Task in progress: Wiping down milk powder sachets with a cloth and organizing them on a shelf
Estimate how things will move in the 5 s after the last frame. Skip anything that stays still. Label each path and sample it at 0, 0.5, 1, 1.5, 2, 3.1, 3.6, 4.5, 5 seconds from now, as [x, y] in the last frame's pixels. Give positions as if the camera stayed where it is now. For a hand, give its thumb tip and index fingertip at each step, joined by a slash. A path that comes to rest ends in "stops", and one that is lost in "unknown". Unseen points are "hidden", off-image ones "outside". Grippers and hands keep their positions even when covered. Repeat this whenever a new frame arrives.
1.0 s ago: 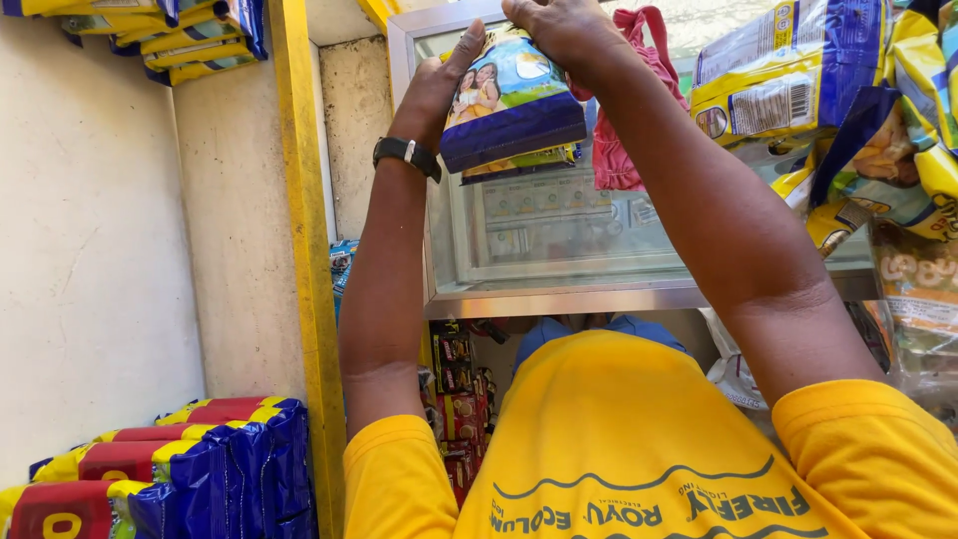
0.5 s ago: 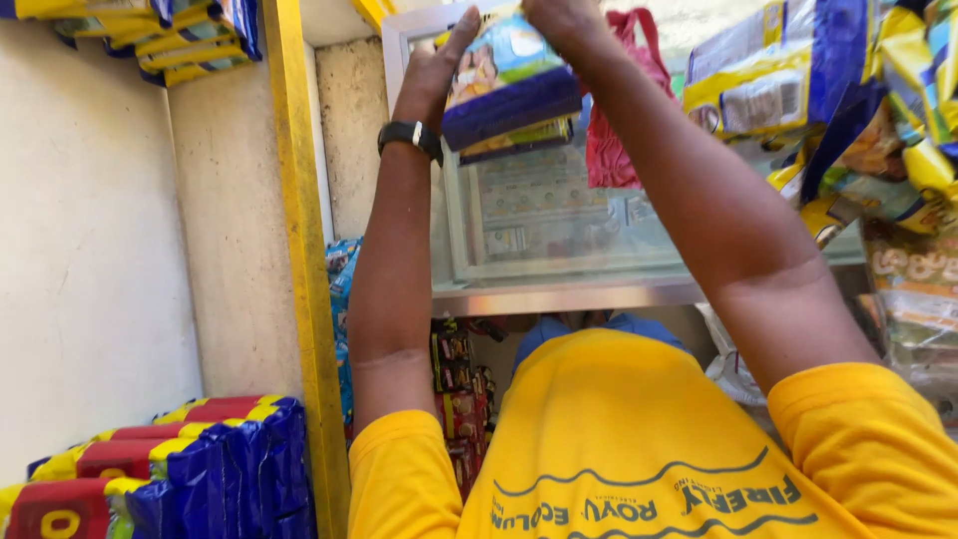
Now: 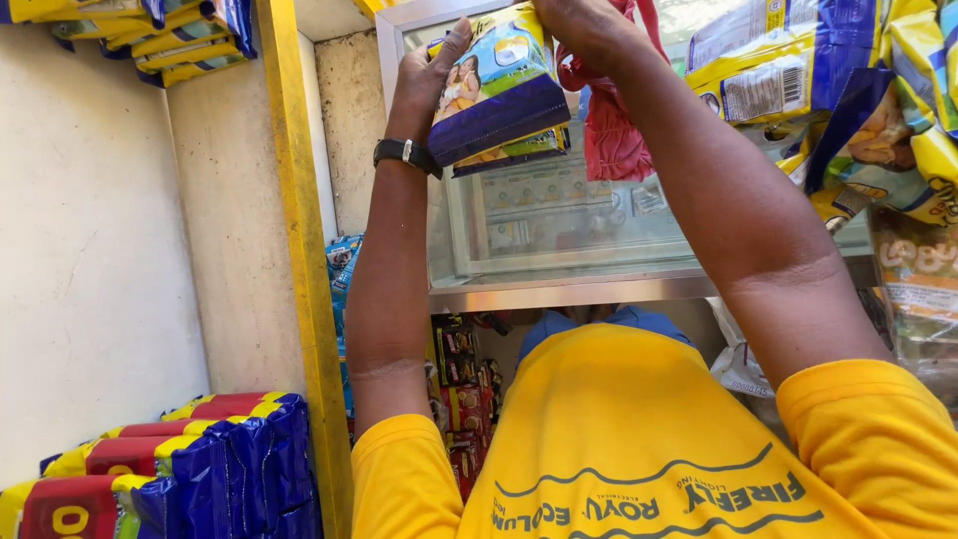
stack of yellow and blue Birch Tree milk powder sachets: [498, 90] [493, 108] [497, 109] [497, 104] [498, 97] [502, 73] [503, 70] [496, 90] [510, 101]
left hand: [468, 28]/[475, 54] [452, 55]/[460, 62] [456, 55]/[458, 72] [442, 47]/[477, 72] [466, 105]/[480, 110] [470, 67]/[471, 68] [457, 69]/[470, 65] [463, 98]/[463, 84] [493, 92]/[434, 38]

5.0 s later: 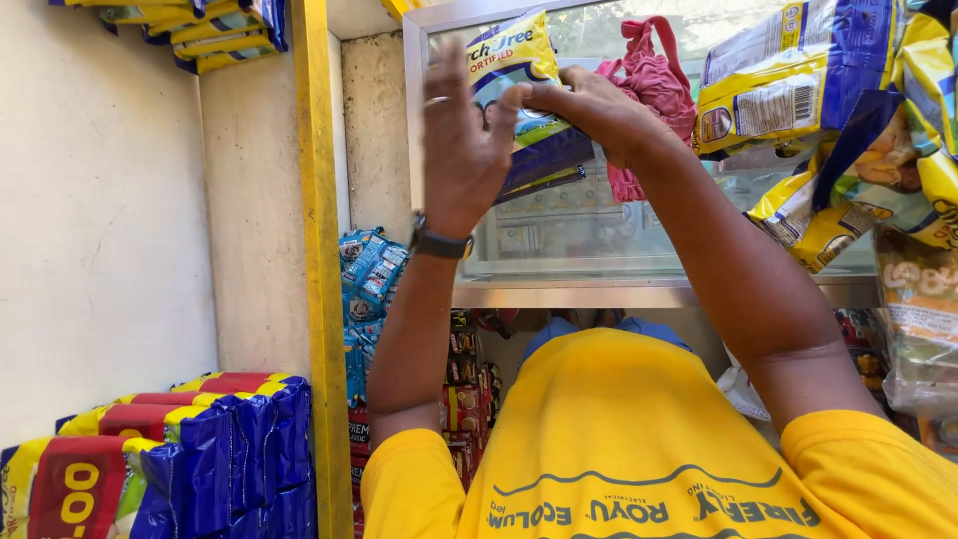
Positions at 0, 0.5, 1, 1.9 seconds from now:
stack of yellow and blue Birch Tree milk powder sachets: [521, 105] [505, 101] [503, 122] [501, 113]
left hand: [505, 96]/[452, 41] [524, 111]/[508, 56] [477, 104]/[436, 63] [476, 88]/[456, 71]
right hand: [519, 89]/[527, 96] [470, 115]/[477, 26] [465, 114]/[469, 26] [483, 88]/[516, 9]

